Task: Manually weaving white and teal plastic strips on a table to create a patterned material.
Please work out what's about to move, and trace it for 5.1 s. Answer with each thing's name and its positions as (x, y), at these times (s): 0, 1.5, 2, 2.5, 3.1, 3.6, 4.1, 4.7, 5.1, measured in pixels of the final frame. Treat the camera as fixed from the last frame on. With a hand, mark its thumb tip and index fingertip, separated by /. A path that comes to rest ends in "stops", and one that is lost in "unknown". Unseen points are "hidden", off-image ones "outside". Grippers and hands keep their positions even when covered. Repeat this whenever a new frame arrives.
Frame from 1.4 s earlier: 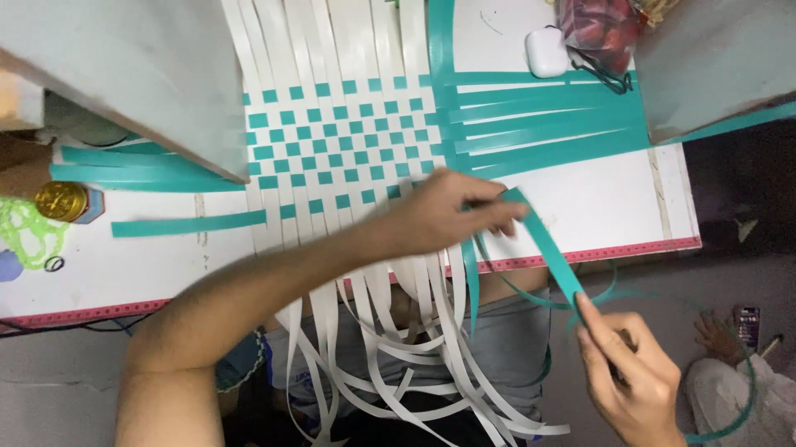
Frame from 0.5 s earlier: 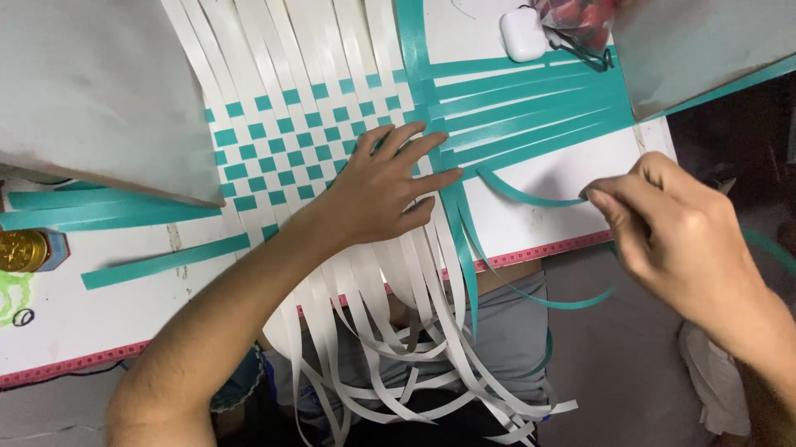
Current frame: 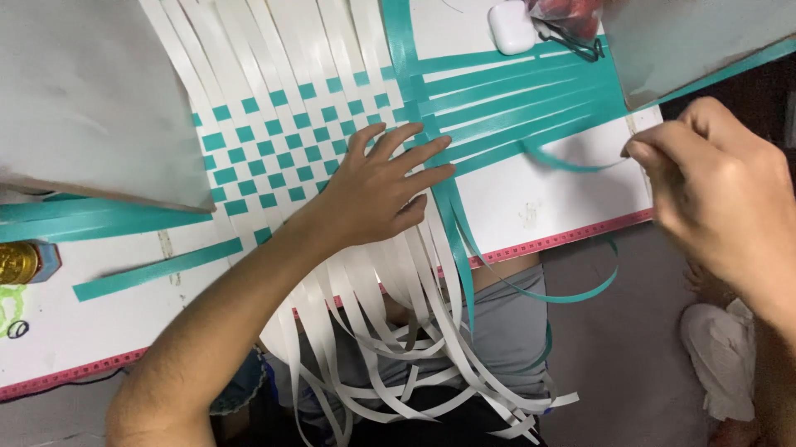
long teal plastic strip: (607, 166) (536, 231) (547, 211) (564, 175) (550, 168) (519, 201) (519, 177) (556, 143) (553, 149)
left hand: (427, 197)/(454, 169) (427, 198)/(454, 165) (427, 201)/(453, 167) (429, 197)/(453, 165) (430, 197)/(455, 165) (435, 172)/(445, 126) (430, 172)/(448, 121) (438, 169)/(445, 122) (475, 134)/(478, 103)
right hand: (644, 145)/(644, 147) (548, 258)/(543, 233) (569, 239)/(561, 217) (588, 186)/(577, 170) (569, 182)/(562, 166) (533, 233)/(530, 210) (534, 195)/(531, 183) (577, 148)/(571, 143) (572, 156)/(566, 149)

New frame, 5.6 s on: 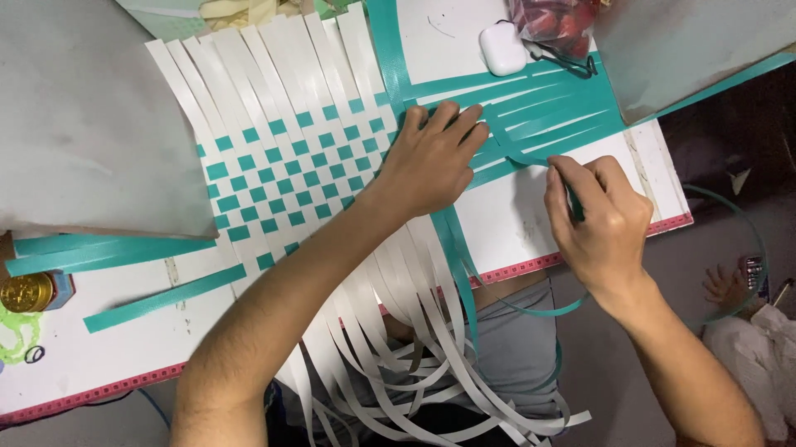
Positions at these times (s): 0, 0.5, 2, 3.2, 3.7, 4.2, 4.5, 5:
long teal plastic strip: (540, 163) (535, 162) (534, 220) (509, 215) (507, 213) (505, 212) (499, 219) (495, 219)
left hand: (464, 156)/(480, 129) (462, 159)/(484, 122) (467, 147)/(467, 100) (455, 143)/(461, 119) (423, 131)/(439, 104) (437, 136)/(448, 100) (437, 136)/(443, 100) (461, 137)/(441, 98)
right hand: (557, 166)/(550, 159) (552, 171)/(547, 162) (573, 254)/(581, 227) (541, 258)/(523, 230) (542, 265)/(521, 230) (561, 257)/(519, 217) (531, 258)/(511, 227) (550, 278)/(506, 227)

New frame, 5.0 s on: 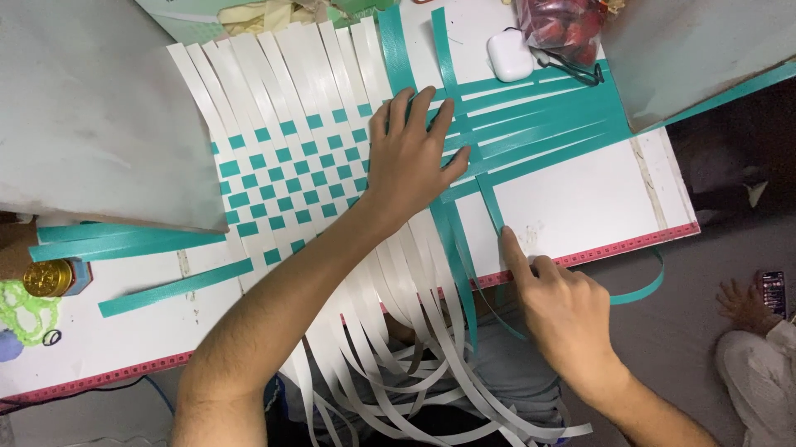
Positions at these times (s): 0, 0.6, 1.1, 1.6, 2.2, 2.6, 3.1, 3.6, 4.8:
long teal plastic strip: (499, 222) (498, 220) (488, 220) (476, 224) (475, 225) (474, 222) (468, 223) stops
left hand: (468, 141)/(449, 102) (478, 156)/(450, 99) (430, 154)/(443, 120) (423, 185)/(460, 168) (418, 179)/(456, 166) (424, 181)/(450, 157) (421, 176)/(449, 161) (427, 186)/(449, 158) (426, 187)/(447, 154)
right hand: (553, 282)/(510, 230) (555, 277)/(508, 229) (547, 277)/(496, 226) (523, 271)/(484, 228) (530, 288)/(480, 231) (536, 281)/(480, 230) (523, 283)/(474, 230) (520, 281)/(475, 229) (516, 281)/(473, 227)

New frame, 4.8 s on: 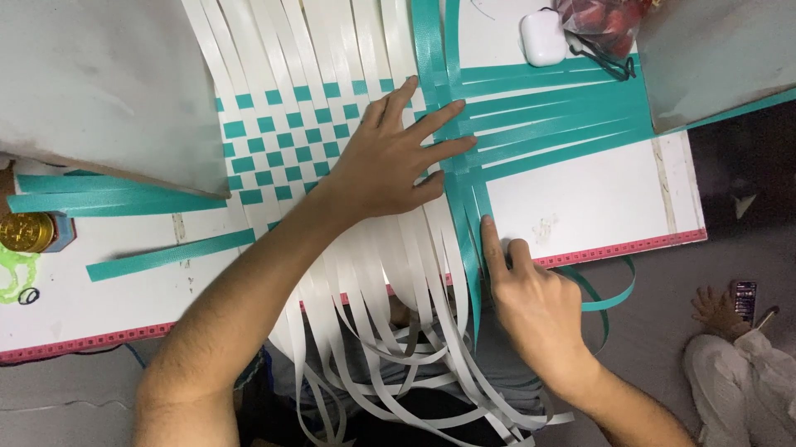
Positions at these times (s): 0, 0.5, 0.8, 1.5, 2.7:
long teal plastic strip: (485, 211) (490, 227) (491, 235) (491, 261) (487, 250)
left hand: (446, 172)/(474, 139) (449, 166)/(474, 147) (474, 183)/(473, 150) (477, 204)/(470, 149) (412, 139)/(446, 128)
right hand: (528, 276)/(491, 218) (507, 282)/(498, 242) (539, 339)/(498, 258) (493, 343)/(489, 362) (526, 317)/(499, 320)

